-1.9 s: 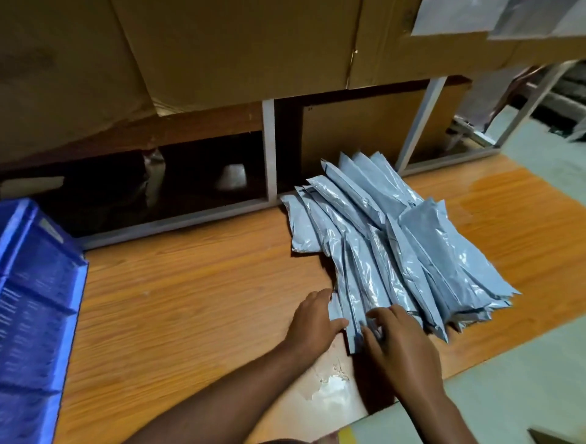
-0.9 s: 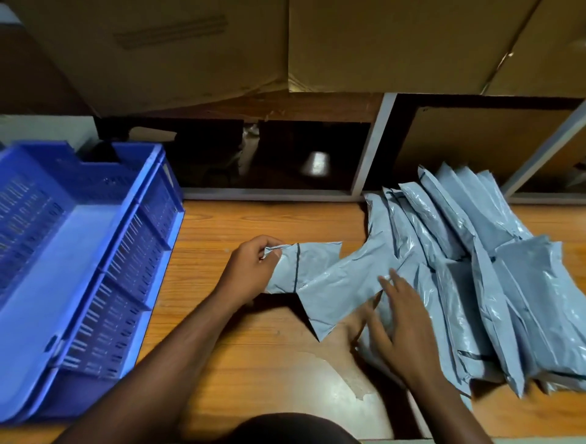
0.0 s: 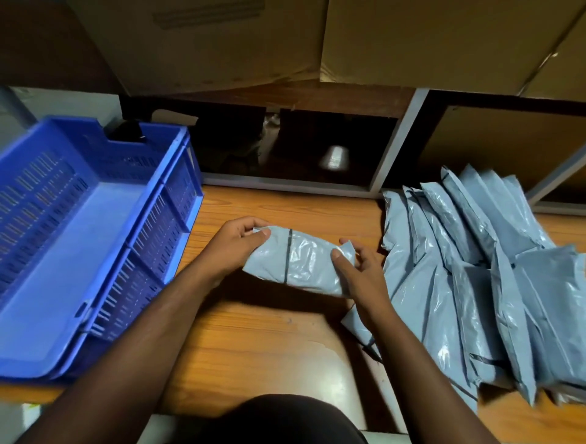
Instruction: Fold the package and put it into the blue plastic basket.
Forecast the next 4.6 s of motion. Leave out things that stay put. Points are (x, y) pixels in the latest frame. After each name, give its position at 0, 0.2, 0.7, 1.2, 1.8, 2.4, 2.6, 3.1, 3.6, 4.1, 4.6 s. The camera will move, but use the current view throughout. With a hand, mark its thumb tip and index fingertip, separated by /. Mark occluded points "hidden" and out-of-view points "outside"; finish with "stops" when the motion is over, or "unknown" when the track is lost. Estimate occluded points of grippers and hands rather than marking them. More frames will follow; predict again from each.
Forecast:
small grey plastic mailer package: (300, 262) (288, 276) (286, 277) (285, 277) (285, 272) (292, 275) (292, 275) (288, 279) (287, 278) (287, 284) (288, 264)
left hand: (268, 231)/(276, 231) (254, 251)/(257, 247) (284, 263)/(282, 248) (282, 262)/(283, 247) (282, 269)/(281, 251) (281, 268)/(272, 246) (282, 267)/(272, 245) (286, 263)/(282, 245) (280, 266)/(278, 246) (270, 277)/(273, 258) (255, 283)/(265, 273)
right hand: (333, 251)/(342, 241) (316, 264)/(326, 250) (295, 263)/(296, 249) (292, 263)/(292, 249) (287, 270)/(289, 251) (309, 265)/(313, 247) (308, 265)/(313, 246) (296, 264)/(298, 248) (298, 269)/(302, 244) (306, 276)/(306, 253) (311, 285)/(306, 273)

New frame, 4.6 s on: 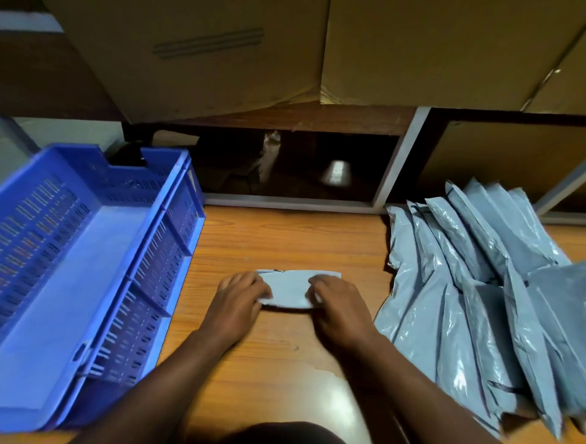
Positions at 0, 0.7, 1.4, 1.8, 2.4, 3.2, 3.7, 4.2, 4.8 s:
small grey plastic mailer package: (293, 288) (288, 294) (296, 293) (295, 291) (294, 294) (292, 308) (184, 173) (70, 211) (68, 204)
left hand: (260, 309)/(269, 298) (284, 284)/(282, 266) (294, 280)/(288, 259) (292, 280)/(285, 257) (282, 289)/(279, 263) (268, 275)/(271, 280) (139, 174)/(140, 166) (48, 229)/(49, 227) (39, 231)/(39, 201)
right hand: (317, 310)/(311, 297) (293, 285)/(293, 267) (307, 280)/(307, 264) (305, 280)/(307, 260) (305, 283)/(309, 264) (316, 305)/(308, 289) (218, 164)/(205, 143) (91, 186)/(89, 183) (69, 214)/(87, 208)

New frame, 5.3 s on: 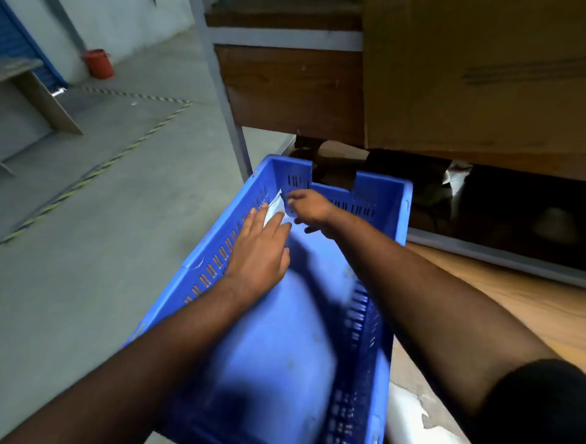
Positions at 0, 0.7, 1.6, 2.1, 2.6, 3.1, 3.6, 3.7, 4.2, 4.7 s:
small grey plastic mailer package: (275, 212) (319, 249) stops
grey plastic mailer package: hidden outside (519, 404) (499, 393) stops
left hand: (283, 250)/(283, 225) outside (521, 378)/(526, 370) (544, 395)/(508, 351) (526, 383)/(499, 354) (541, 379)/(503, 342) (532, 382)/(501, 346) (539, 385)/(501, 341) (547, 393)/(515, 355) (537, 395)/(492, 341)
right hand: (291, 201)/(284, 200) outside outside (559, 394)/(547, 360) (536, 391)/(525, 356) (536, 378)/(516, 350) (521, 380)/(510, 345) (529, 379)/(527, 341) (550, 393)/(542, 358) (584, 405)/(578, 365)

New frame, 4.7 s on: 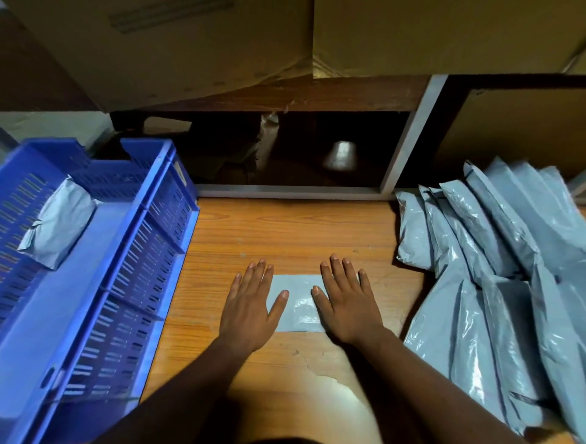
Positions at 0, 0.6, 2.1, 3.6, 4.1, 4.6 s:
grey plastic mailer package: (298, 302) (299, 304) (302, 288) stops
left hand: (283, 291)/(268, 262) (292, 294)/(280, 268) (290, 277)/(284, 252) (299, 284)/(291, 257) (293, 282)/(292, 267) (291, 288)/(280, 256)
right hand: (319, 286)/(327, 259) (306, 297)/(309, 269) (298, 282)/(297, 258) (320, 280)/(322, 256) (303, 289)/(303, 267) (328, 291)/(340, 264)

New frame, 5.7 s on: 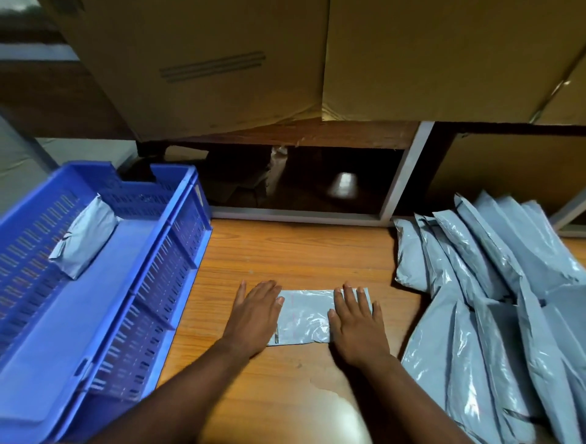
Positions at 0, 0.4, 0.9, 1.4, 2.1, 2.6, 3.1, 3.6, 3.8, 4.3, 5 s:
grey plastic mailer package: (309, 317) (301, 324) (227, 222) (90, 226) (101, 218) (99, 218) (88, 234) (83, 239) (71, 237) (95, 243) (95, 243)
left hand: (282, 298)/(280, 281) (268, 295)/(268, 294) (172, 229)/(176, 216) (56, 248)/(38, 249) (66, 263)/(68, 231) (75, 271)/(60, 232) (46, 262)/(61, 231) (33, 268)/(52, 228) (56, 277)/(54, 222) (283, 289)/(301, 261) (381, 339)/(394, 337)
right hand: (335, 313)/(338, 288) (338, 309)/(338, 304) (281, 204)/(275, 194) (97, 174)/(94, 165) (88, 231)/(94, 236) (80, 226)/(91, 227) (72, 229)/(99, 230) (90, 222)/(100, 228) (53, 191)/(57, 199) (304, 296)/(302, 283) (403, 376)/(405, 365)

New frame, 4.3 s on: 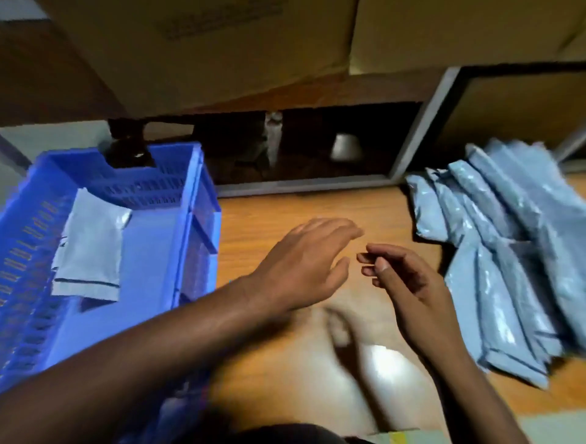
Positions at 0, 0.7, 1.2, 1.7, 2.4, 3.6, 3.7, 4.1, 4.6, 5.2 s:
grey plastic mailer package: (462, 293) (459, 289) (345, 274) (346, 278) (344, 279) (345, 281) (343, 281) (346, 280) (342, 287) (355, 265)
left hand: (345, 260)/(357, 229) (423, 293)/(434, 289) (324, 257)/(320, 233) (337, 272)/(321, 252) (330, 273)/(320, 255) (331, 273)/(306, 247) (339, 271)/(314, 241) (343, 272)/(326, 249) (310, 276)/(306, 270) (318, 295)/(317, 288)
right hand: (377, 264)/(368, 252) (455, 323)/(454, 313) (360, 281)/(355, 252) (344, 269)/(336, 253) (339, 270)/(331, 250) (364, 269)/(367, 244) (357, 267)/(357, 243) (341, 275)/(339, 250) (371, 272)/(374, 254) (389, 286)/(383, 281)

